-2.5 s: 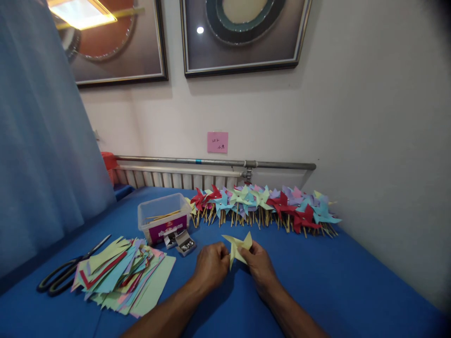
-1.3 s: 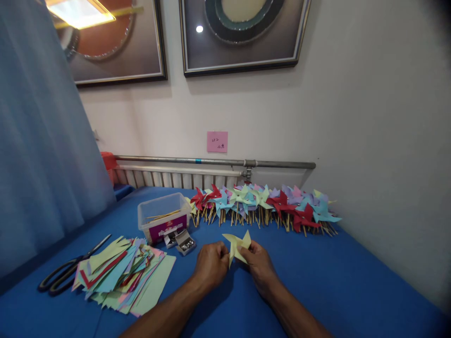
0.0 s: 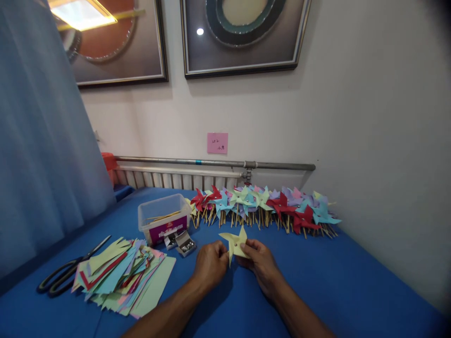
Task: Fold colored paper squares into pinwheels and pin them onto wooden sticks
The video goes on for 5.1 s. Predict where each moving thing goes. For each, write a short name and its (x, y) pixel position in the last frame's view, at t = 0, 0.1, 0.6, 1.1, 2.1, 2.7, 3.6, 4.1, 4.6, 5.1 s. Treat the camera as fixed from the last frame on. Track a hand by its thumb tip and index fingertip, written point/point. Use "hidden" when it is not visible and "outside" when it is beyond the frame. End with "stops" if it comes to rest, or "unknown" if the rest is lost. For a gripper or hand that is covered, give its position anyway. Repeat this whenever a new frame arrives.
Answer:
pale yellow paper pinwheel on a wooden stick: (235, 244) (231, 239) (232, 231) (242, 238) (236, 222) (233, 220) (245, 228) (241, 227) stops
left hand: (224, 254)/(225, 258) (223, 251)/(224, 254) (230, 244)/(222, 243) (240, 253)/(232, 252) (236, 251)/(229, 253) (232, 251)/(227, 253) (236, 258)/(231, 258) (234, 256)/(229, 256) stops
right hand: (238, 241)/(240, 243) (241, 239)/(242, 241) (236, 244)/(236, 249) (239, 241)/(236, 248) (233, 243)/(234, 248) (247, 234)/(245, 238) (237, 241)/(241, 250) (261, 227)/(260, 238) (256, 230)/(259, 241) (242, 238)/(245, 249)

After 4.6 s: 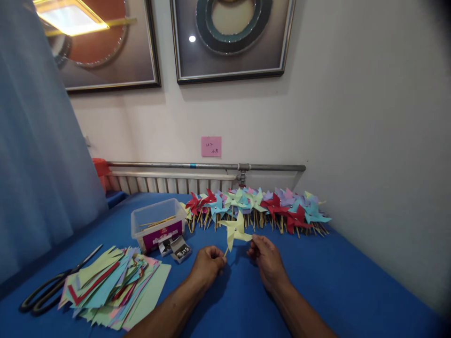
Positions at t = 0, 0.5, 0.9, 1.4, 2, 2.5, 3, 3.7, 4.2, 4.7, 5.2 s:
pale yellow paper pinwheel on a wooden stick: (235, 230) (233, 230) (234, 229) (232, 228) (229, 224) (233, 226) (234, 226) (241, 229) (242, 235) stops
right hand: (250, 232)/(254, 243) (237, 241)/(239, 252) (247, 233)/(249, 244) (239, 239)/(243, 250) (251, 232)/(244, 240) (248, 233)/(243, 242) (246, 234)/(246, 245) (248, 232)/(243, 234) (253, 228)/(246, 236) (253, 230)/(255, 239) (250, 232)/(251, 238)

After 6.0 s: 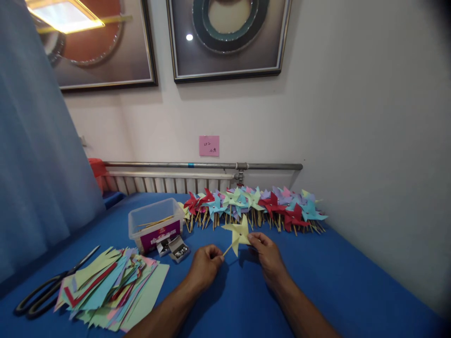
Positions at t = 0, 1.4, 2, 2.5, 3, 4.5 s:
pale yellow paper pinwheel on a wooden stick: (239, 233) (236, 229) (232, 226) (237, 225) (232, 223) (312, 208)
left hand: (223, 258)/(222, 260) (223, 254)/(221, 257) (227, 253)/(221, 257) (230, 257)/(223, 262) (229, 259)/(225, 266) (229, 269)/(230, 275)
right hand: (246, 232)/(248, 237) (247, 231)/(248, 236) (224, 249)/(226, 257) (227, 251)/(230, 258) (229, 251)/(231, 257) (314, 231)/(312, 234)

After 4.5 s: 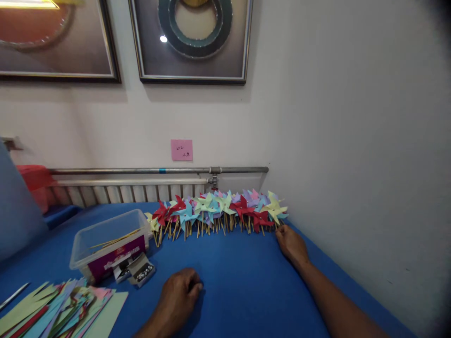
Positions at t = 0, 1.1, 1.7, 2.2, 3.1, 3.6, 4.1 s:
left hand: (197, 283)/(198, 290) (198, 286)/(200, 292) (197, 287)/(200, 292) (191, 282)/(192, 288) (21, 308)/(21, 300) (1, 322)/(3, 325) unknown
right hand: (277, 230)/(276, 233) (276, 231)/(275, 233) (277, 225)/(276, 232) (185, 292)/(191, 308) (189, 280)/(195, 296) stops

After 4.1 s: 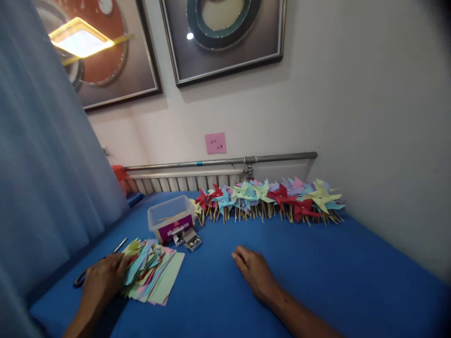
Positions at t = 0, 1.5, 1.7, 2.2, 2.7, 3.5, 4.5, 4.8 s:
right hand: (233, 253)/(237, 264) (241, 234)/(237, 232) (240, 234)/(237, 233) (239, 237)/(234, 235) (238, 240)/(236, 238) stops

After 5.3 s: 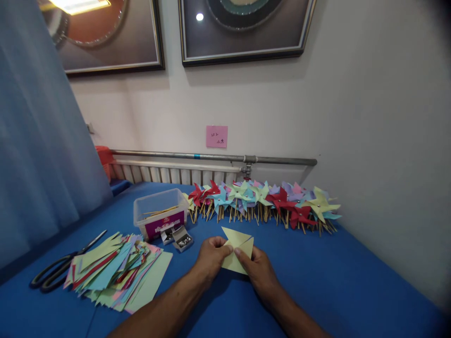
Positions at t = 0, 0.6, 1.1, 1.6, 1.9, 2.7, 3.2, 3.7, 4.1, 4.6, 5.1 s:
pale yellow-green slit paper square: (236, 250) (236, 253) (236, 255) (236, 256) (236, 256) (236, 255) (235, 255) (234, 255) (234, 255) (227, 245) (229, 250)
left hand: (236, 246)/(228, 250) (234, 246)/(227, 250) (235, 249)/(229, 252) (236, 250)/(230, 252) (236, 249)/(230, 251) (237, 248)/(230, 250) (238, 250)/(230, 251) (237, 251)/(230, 251) (235, 249)/(229, 251) (226, 239)/(218, 240) (231, 245)/(223, 246)
right hand: (234, 246)/(230, 245) (248, 234)/(237, 238) (238, 243)/(240, 240) (236, 244)/(239, 244) (236, 243)/(241, 245) (237, 243)/(240, 242) (236, 247)/(239, 240) (235, 249)/(238, 243) (235, 247)/(237, 242) (239, 246)/(236, 229) (235, 248)/(234, 253)

